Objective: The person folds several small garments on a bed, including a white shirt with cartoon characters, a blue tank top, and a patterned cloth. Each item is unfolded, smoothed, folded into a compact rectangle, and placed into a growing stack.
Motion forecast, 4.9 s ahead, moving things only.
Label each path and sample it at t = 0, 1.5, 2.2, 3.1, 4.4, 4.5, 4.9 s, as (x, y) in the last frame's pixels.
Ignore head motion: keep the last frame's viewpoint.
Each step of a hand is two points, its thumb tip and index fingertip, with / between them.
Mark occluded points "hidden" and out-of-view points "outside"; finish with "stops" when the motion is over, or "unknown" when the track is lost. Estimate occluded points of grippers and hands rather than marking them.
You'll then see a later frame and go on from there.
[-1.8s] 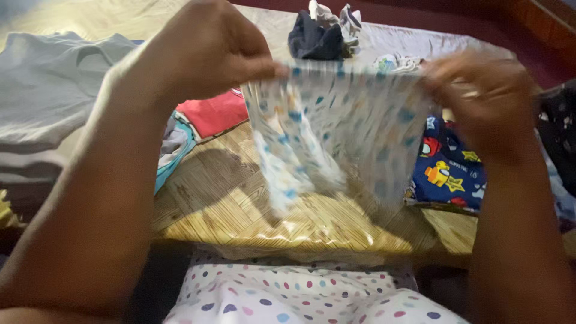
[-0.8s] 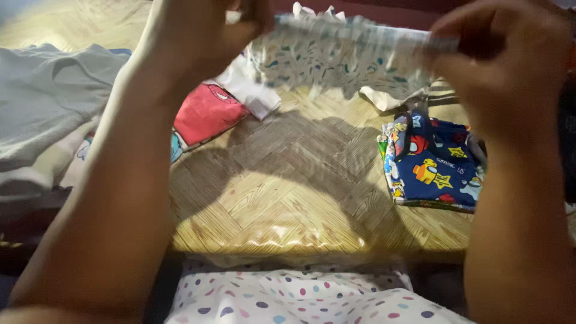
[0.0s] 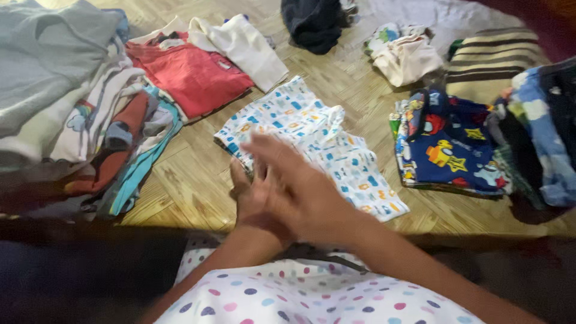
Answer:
white shorts with blue and orange print: (315, 144) (313, 167) (326, 90) (317, 164) (325, 51) (321, 39) (315, 178)
left hand: (312, 198)/(301, 147) (277, 183)/(251, 182) (275, 46)/(263, 3) (266, 137)/(227, 115) outside outside (255, 216)/(266, 203)
right hand: (269, 194)/(263, 144) (345, 143)/(360, 143) (399, 45)/(396, 32) (348, 126)/(358, 115) outside outside/(443, 1) (401, 231)/(402, 225)

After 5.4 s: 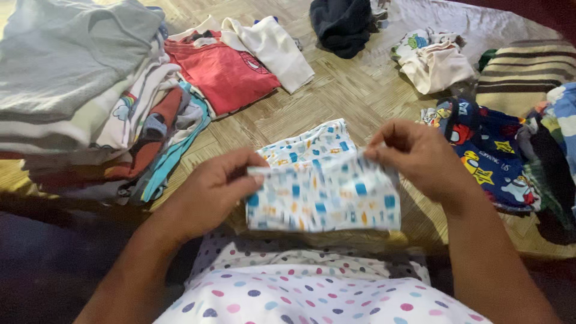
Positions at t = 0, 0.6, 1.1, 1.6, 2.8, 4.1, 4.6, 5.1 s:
white shorts with blue and orange print: (320, 184) (308, 164) (308, 164) (319, 169) (411, 166) outside outside outside
left hand: (258, 182)/(264, 176) (275, 150)/(269, 123) (297, 189)/(287, 150) (304, 149)/(294, 135) (400, 129)/(398, 77) outside outside (530, 86)/(538, 57)
right hand: (369, 153)/(373, 151) (324, 114)/(332, 91) (291, 174)/(290, 137) (364, 194)/(368, 204) (469, 186)/(435, 157) outside outside outside

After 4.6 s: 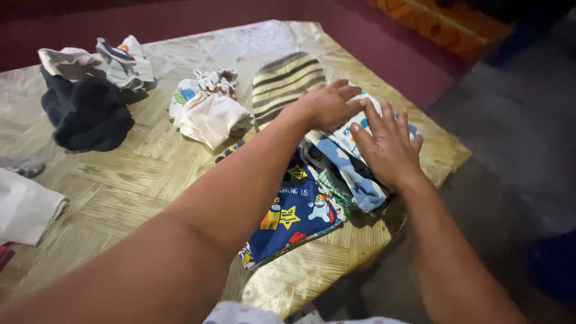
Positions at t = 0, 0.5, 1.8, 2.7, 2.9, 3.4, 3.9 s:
white shorts with blue and orange print: (369, 121) (354, 113) (291, 190) stops
pale pink cartoon shirt with dark collar: (212, 119) (212, 119) (104, 296) outside (71, 299) (79, 299) (73, 249)
left hand: (359, 114)/(367, 98) (295, 90)/(289, 58) (77, 286)/(62, 256) outside outside outside outside
right hand: (351, 129)/(365, 100) (314, 120)/(324, 90) (124, 251)/(128, 238) (167, 142)/(152, 147) (169, 184)/(179, 160) (194, 222)/(173, 207) (143, 117)/(162, 116)

